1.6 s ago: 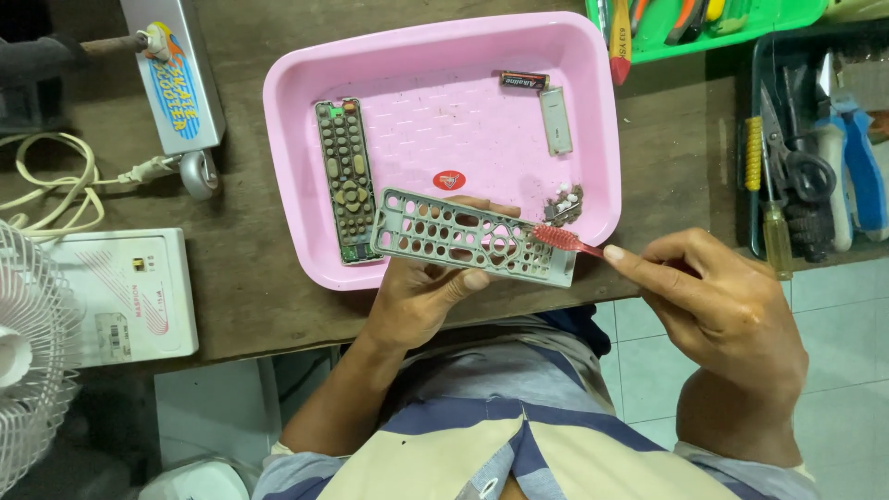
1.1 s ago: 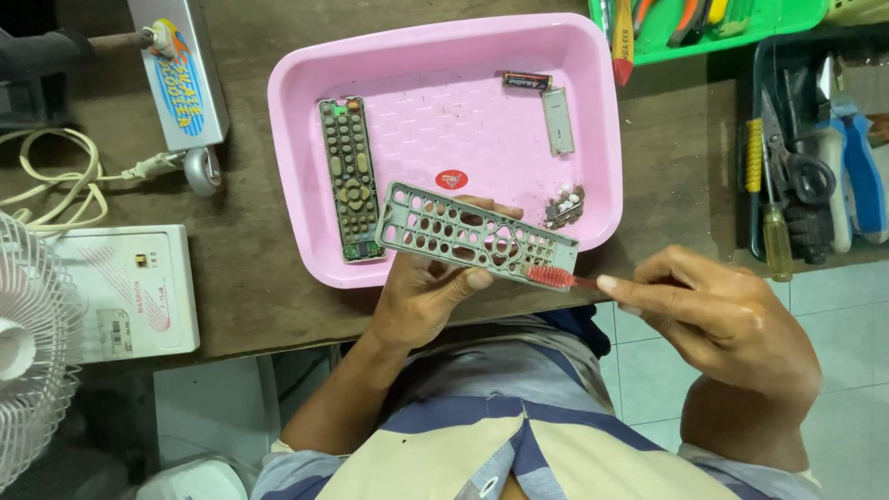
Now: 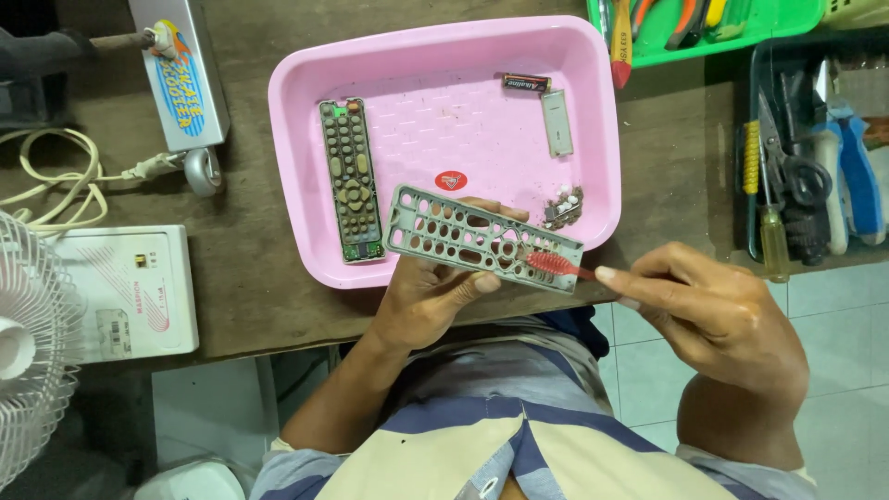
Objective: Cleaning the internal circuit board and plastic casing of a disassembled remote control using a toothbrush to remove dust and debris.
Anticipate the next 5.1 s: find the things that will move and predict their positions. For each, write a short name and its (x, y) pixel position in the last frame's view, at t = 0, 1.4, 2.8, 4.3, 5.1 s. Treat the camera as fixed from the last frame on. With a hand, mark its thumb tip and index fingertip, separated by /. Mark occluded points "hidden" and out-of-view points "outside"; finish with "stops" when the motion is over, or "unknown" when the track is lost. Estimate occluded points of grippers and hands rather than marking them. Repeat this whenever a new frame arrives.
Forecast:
gray remote control faceplate: (485, 239) (475, 244) (456, 188) (455, 162) (463, 165)
red toothbrush: (586, 275) (595, 238) hidden (495, 251) (498, 281)
left hand: (496, 278)/(497, 210) (488, 279)/(494, 226) (441, 200)/(491, 162) (415, 150)/(502, 162) (424, 149)/(508, 171)
right hand: (641, 292)/(606, 270) (628, 266)/(615, 237) (538, 442)/(488, 354) (542, 277)/(509, 250) (553, 294)/(517, 270)

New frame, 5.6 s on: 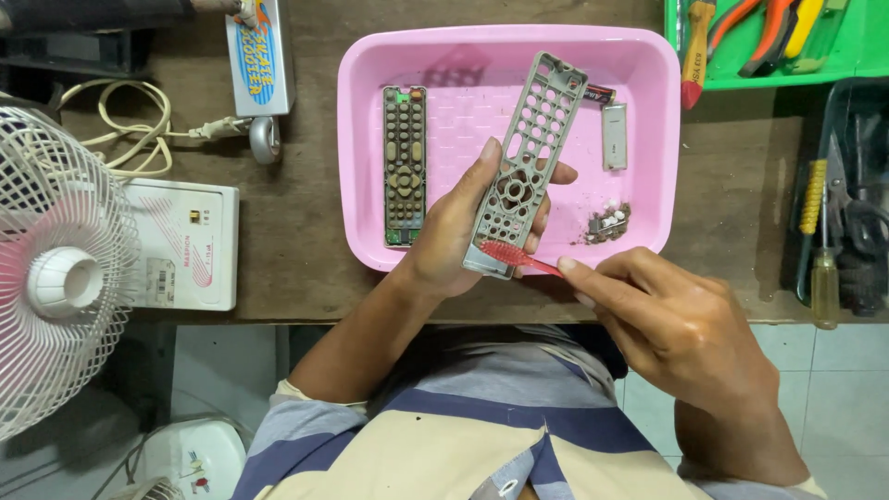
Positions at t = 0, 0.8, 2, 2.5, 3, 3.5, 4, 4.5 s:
gray remote control faceplate: (525, 165) (474, 141) (466, 141) (463, 140) (464, 137) (461, 136) (454, 136) (449, 138)
red toothbrush: (547, 268) (520, 255) (540, 249) (550, 254) (542, 271) (530, 275) (516, 234) (515, 263)
left hand: (493, 143)/(573, 177) (430, 152)/(523, 127) (422, 153)/(515, 127) (421, 149)/(511, 127) (421, 147)/(513, 126) (418, 148)/(508, 125) (416, 149)/(500, 123) (410, 160)/(495, 124)
right hand: (597, 289)/(570, 259) (540, 301)/(529, 248) (576, 304)/(552, 255) (596, 307)/(565, 261) (595, 315)/(560, 269) (578, 317)/(548, 272) (536, 281)/(530, 243) (539, 305)/(533, 269)

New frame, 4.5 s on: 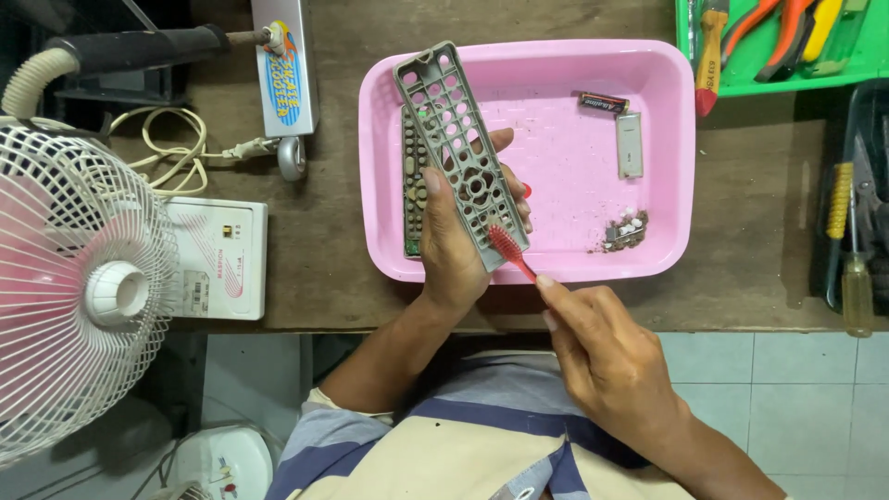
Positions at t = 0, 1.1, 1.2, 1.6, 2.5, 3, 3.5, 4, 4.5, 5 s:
red toothbrush: (529, 272) (530, 268) (516, 286) (533, 260) (524, 265) (532, 268) (516, 283) (523, 264) (535, 237) (523, 255)
right hand: (555, 313)/(547, 278) (548, 314)/(538, 275) (542, 325)/(529, 287) (551, 303)/(545, 264) (544, 304)/(536, 270) (552, 300)/(538, 266) (540, 322)/(522, 282) (544, 305)/(526, 276) (553, 279)/(538, 245) (546, 293)/(536, 255)

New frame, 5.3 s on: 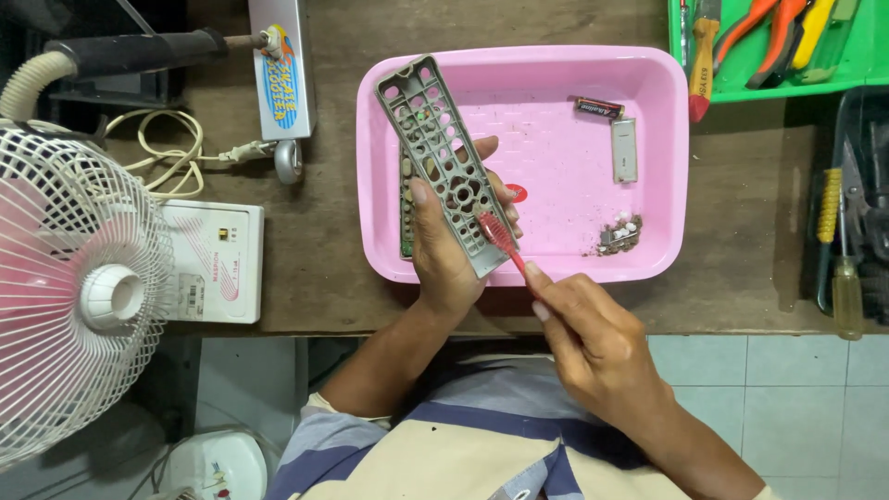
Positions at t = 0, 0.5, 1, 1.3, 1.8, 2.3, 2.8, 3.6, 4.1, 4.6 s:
gray remote control faceplate: (449, 165) (440, 163) (448, 163) (455, 158) (581, 198) (574, 153) (603, 142) (595, 149) (585, 139) (538, 86)
red toothbrush: (521, 265) (540, 272) (552, 276) (563, 266) (739, 104) outside (710, 5) (708, 22) (699, 23) (661, 55)
left hand: (415, 187)/(491, 146) (413, 187)/(484, 145) (426, 196)/(494, 152) (432, 188)/(495, 146) (552, 196)/(586, 221) (521, 155)/(548, 151) (528, 82)/(521, 144) (547, 138)/(568, 111) (567, 167)/(586, 141) (526, 123)/(540, 77)
right hand: (540, 309)/(528, 270) (561, 321)/(546, 278) (593, 323)/(561, 279) (609, 307)/(585, 265) (682, 165)/(681, 118) (646, 85)/(644, 79) (671, 70)/(663, 71) (659, 84)/(653, 83) (657, 76)/(647, 83) (673, 83)/(666, 48)

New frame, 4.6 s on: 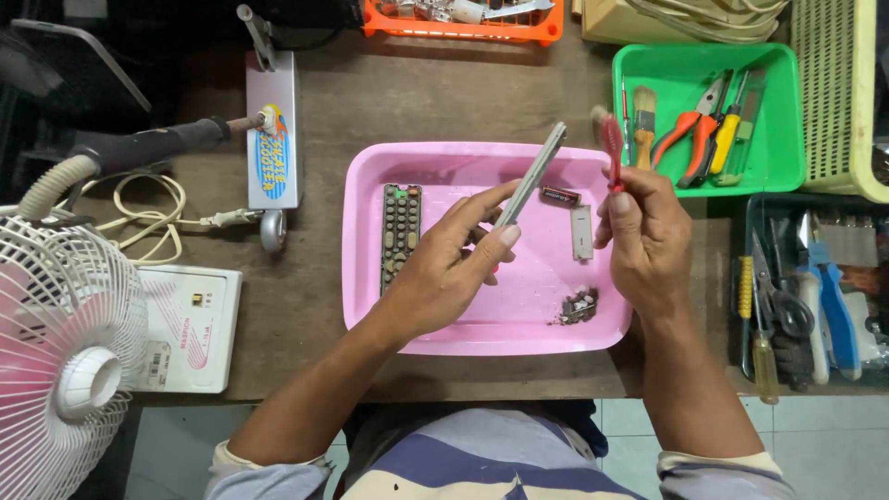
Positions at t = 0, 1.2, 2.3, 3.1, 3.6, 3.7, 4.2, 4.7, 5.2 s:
gray remote control faceplate: (520, 200) (517, 176) (481, 174) (494, 200) (494, 209) (493, 211) (500, 222) stops
red toothbrush: (614, 174) (608, 165) (488, 260) (552, 206) (566, 190) (572, 193) (562, 235) (544, 228) (527, 239)
left hand: (511, 233)/(519, 189) (487, 201)/(511, 176) (401, 175)/(487, 161) (464, 186)/(505, 187) (464, 187)/(515, 209) (463, 188)/(514, 220) (472, 195)/(520, 225) (473, 202)/(511, 231) (473, 200)/(514, 236)
right hand: (625, 198)/(618, 168) (614, 194)/(615, 155) (524, 267)/(501, 244) (561, 223)/(552, 194) (587, 201)/(575, 182) (602, 201)/(584, 181) (583, 243)/(565, 226) (565, 239)/(550, 221) (559, 240)/(541, 227)

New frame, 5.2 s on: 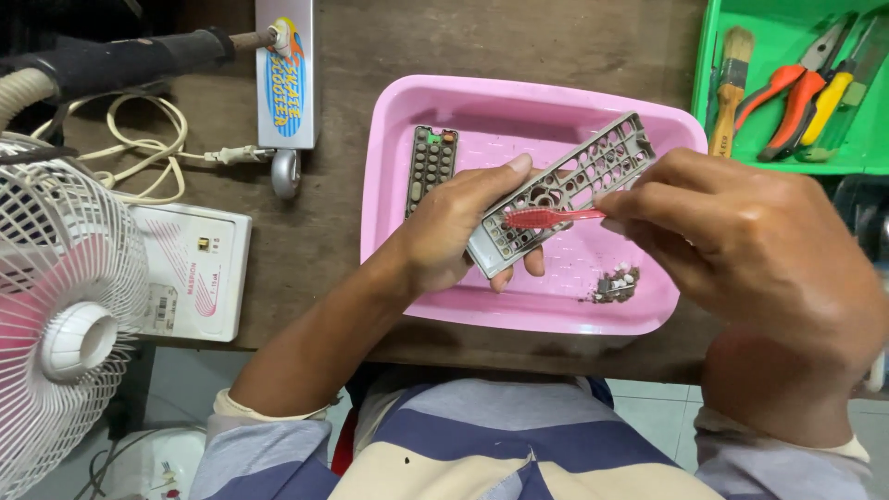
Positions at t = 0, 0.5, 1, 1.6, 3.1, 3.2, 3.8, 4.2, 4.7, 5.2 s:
gray remote control faceplate: (560, 193) (560, 194) (564, 189) (563, 202) (567, 199) (569, 206) (577, 213) (607, 183) (613, 171) (610, 168)
red toothbrush: (586, 214) (585, 202) (615, 187) (620, 225) (619, 220) (598, 231) (650, 186) (688, 180) (693, 170) (687, 165)
left hand: (530, 161)/(571, 209) (528, 158)/(568, 215) (534, 162)/(569, 215) (544, 179)/(566, 227) (540, 182)/(548, 234) (546, 186)/(544, 239) (546, 190)/(578, 221) (499, 246)/(530, 163) unknown
right hand: (626, 219)/(607, 201) (622, 213)/(600, 194) (648, 203)/(632, 182) (645, 226)/(630, 207) (639, 216)/(632, 199) (621, 230)/(612, 220) (638, 216)/(631, 118) (662, 196)/(674, 112) (676, 182)/(689, 109) (675, 181)/(679, 107)

